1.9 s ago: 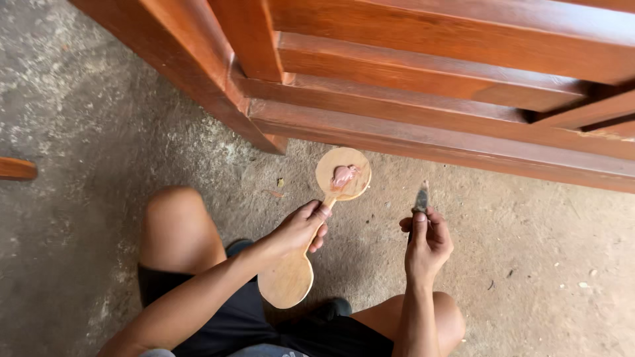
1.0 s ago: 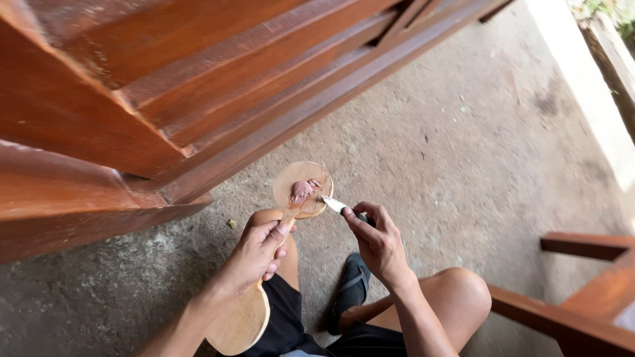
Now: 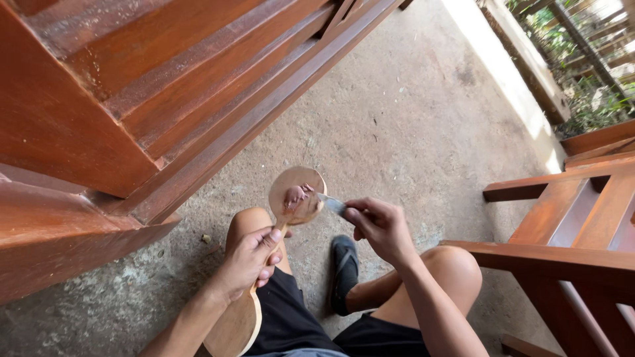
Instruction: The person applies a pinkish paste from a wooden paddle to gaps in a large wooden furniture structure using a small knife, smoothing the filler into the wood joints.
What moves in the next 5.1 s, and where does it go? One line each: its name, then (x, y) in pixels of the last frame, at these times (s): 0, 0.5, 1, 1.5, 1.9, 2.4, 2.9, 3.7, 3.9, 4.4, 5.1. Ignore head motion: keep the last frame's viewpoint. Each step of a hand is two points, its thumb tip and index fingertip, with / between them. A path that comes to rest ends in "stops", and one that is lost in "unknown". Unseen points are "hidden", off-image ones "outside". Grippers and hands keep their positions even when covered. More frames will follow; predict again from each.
double-ended wooden paddle with pink paste: (270, 251) (268, 236) (274, 234) (278, 236) (282, 236) (298, 204) (293, 205) (293, 204) (292, 204) (288, 209) (287, 209)
small black-handled knife: (342, 208) (362, 199) (360, 197) (345, 199) (337, 203) (354, 148) (288, 138) (290, 112) (291, 119) (296, 123) (298, 114)
left hand: (277, 231)/(292, 238) (281, 220)/(281, 232) (285, 219)/(284, 230) (291, 222)/(287, 216) (295, 221)/(290, 215) (310, 193)/(307, 199) (297, 194)/(294, 199) (298, 195)/(292, 198) (298, 194)/(291, 196) (296, 196)/(287, 194) (298, 195)/(287, 189)
right hand: (350, 214)/(345, 208) (367, 204)/(366, 193) (362, 203)/(359, 190) (357, 212)/(346, 195) (351, 217)/(336, 197) (357, 144)/(359, 135) (290, 138)/(293, 129) (286, 129)/(289, 117) (286, 131)/(289, 120) (296, 131)/(299, 116) (292, 129)/(300, 113)

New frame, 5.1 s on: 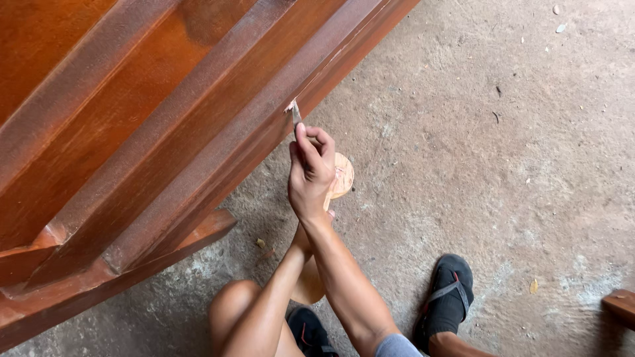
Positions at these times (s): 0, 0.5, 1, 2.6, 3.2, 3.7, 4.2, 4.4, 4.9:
double-ended wooden paddle with pink paste: (319, 226) (321, 224) (318, 225) (305, 225) (310, 223) (316, 225) (313, 228) stops
small black-handled knife: (299, 128) (288, 137) (276, 155) (287, 162) (275, 153) (288, 149) (313, 134) (292, 143) (272, 162)
left hand: (333, 211)/(324, 201) (333, 211)/(321, 199) (335, 205)/(314, 186) (310, 212)/(315, 205) (318, 208)/(318, 194) (326, 211)/(324, 211) (321, 217)/(317, 221) (323, 214)/(319, 216) (325, 213)/(330, 214)
right hand: (294, 148)/(298, 128) (285, 158)/(291, 135) (271, 168)/(277, 144) (286, 180)/(289, 159) (276, 176)/(278, 152) (288, 172)/(291, 147) (313, 141)/(317, 126) (292, 147)/(294, 129) (275, 169)/(272, 156)

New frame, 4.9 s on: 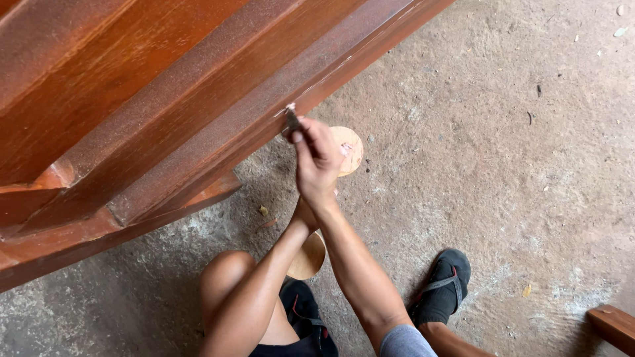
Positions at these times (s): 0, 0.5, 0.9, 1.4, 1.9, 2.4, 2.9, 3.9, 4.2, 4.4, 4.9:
double-ended wooden paddle with pink paste: (320, 203) (320, 202) (318, 202) (320, 204) (323, 202) (321, 201) (323, 199) (323, 199) (324, 199) (325, 199) (340, 198)
small black-handled knife: (297, 127) (292, 136) (317, 115) (292, 132) (286, 137) (316, 114) (313, 118) (355, 90) (391, 66) (409, 60) (449, 135)
left hand: (333, 186)/(336, 188) (335, 190)/(333, 178) (332, 185)/(328, 181) (336, 187)/(330, 182) (333, 182)/(336, 169) (332, 183)/(328, 184) (335, 183)/(333, 175) (338, 188)/(327, 189) (338, 189)/(328, 193) (339, 190)/(329, 193) (358, 188)/(348, 189)
right hand: (298, 135)/(298, 120) (300, 140)/(299, 126) (314, 126)/(315, 111) (299, 136)/(300, 123) (300, 141)/(297, 129) (324, 120)/(326, 105) (315, 125)/(316, 111) (364, 91)/(368, 77) (390, 73)/(392, 57) (405, 63)/(406, 48) (458, 132)/(475, 108)

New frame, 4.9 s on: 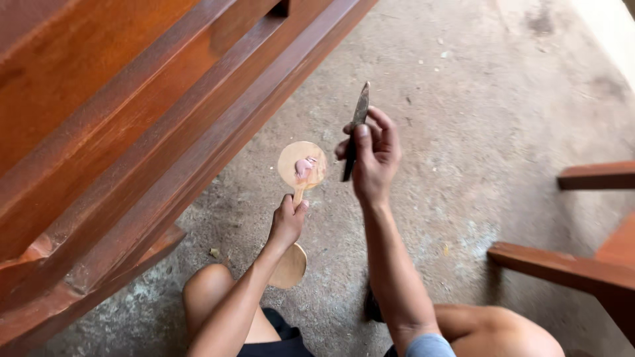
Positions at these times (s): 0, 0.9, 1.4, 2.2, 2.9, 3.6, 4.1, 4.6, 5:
double-ended wooden paddle with pink paste: (295, 213) (234, 272) (251, 300) (244, 343) (248, 338) (250, 340) (236, 336) (216, 340) (220, 345)
small black-handled knife: (356, 131) (331, 232) (318, 237) (301, 239) (276, 250) (285, 251) (293, 242) (302, 250) (272, 259)
left hand: (307, 200)/(299, 204) (252, 248)/(248, 246) (250, 269)/(269, 278) (238, 315)/(258, 312) (237, 305)/(259, 307) (238, 305)/(261, 307) (229, 303)/(254, 307) (212, 310)/(238, 309) (217, 316)/(244, 315)
right hand: (361, 127)/(366, 111) (338, 234)/(333, 222) (328, 238)/(318, 228) (311, 240)/(298, 235) (310, 249)/(273, 253) (329, 252)/(280, 256) (302, 244)/(296, 236) (303, 248)/(293, 245) (284, 270)/(273, 254)

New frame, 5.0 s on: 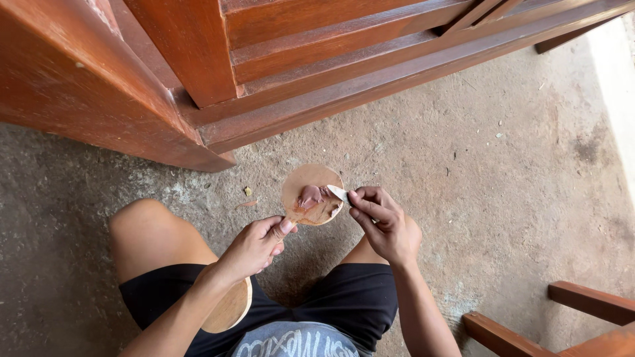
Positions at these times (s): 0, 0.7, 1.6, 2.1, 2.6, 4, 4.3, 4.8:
double-ended wooden paddle with pink paste: (271, 245) (267, 243) (260, 246) (264, 239) (265, 240) (263, 228) (268, 227) (258, 221)
small black-handled knife: (350, 199) (359, 207) (360, 210) (375, 203) (356, 204) (361, 215) (358, 218) (364, 184)
left hand: (286, 220)/(294, 236) (285, 224)/(291, 237) (276, 227)/(285, 240) (287, 221)/(283, 235) (285, 223)/(285, 238) (289, 214)/(280, 216) (292, 213)/(285, 214) (276, 213)/(271, 215)
right hand: (355, 211)/(354, 196) (358, 215)/(360, 200) (371, 222)/(361, 209) (370, 210)/(377, 194) (358, 214)/(356, 203) (369, 223)/(366, 210) (366, 226)/(363, 210) (364, 186)/(366, 177)

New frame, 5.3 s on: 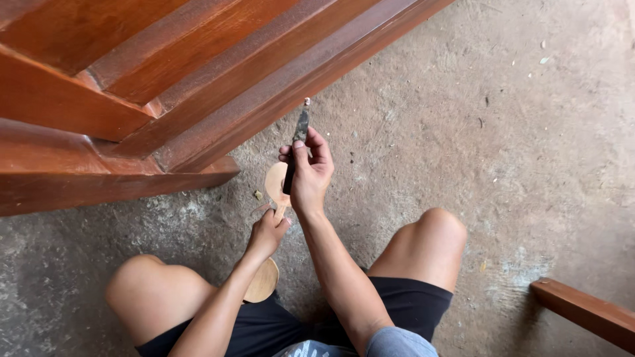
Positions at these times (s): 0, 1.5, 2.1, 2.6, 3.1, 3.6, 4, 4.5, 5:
double-ended wooden paddle with pink paste: (273, 228) (268, 231) (266, 230) (267, 228) (265, 229) (265, 228) (248, 237) (216, 272) (212, 274)
small black-handled knife: (297, 147) (263, 133) (257, 133) (258, 138) (263, 136) (252, 147) (294, 111) stops
left hand: (288, 220)/(278, 221) (286, 223)/(275, 223) (283, 221)/(273, 222) (283, 219)/(272, 221) (282, 218)/(271, 218) (281, 218)/(269, 215) (265, 224)/(258, 233) (232, 255)/(230, 260) (227, 258)/(227, 261)
right hand: (299, 143)/(304, 129) (261, 137)/(267, 120) (254, 139)/(260, 121) (255, 146)/(262, 124) (261, 145)/(267, 125) (254, 160)/(251, 143) (291, 127)/(295, 107) (284, 130)/(290, 112) (287, 127)/(294, 108)

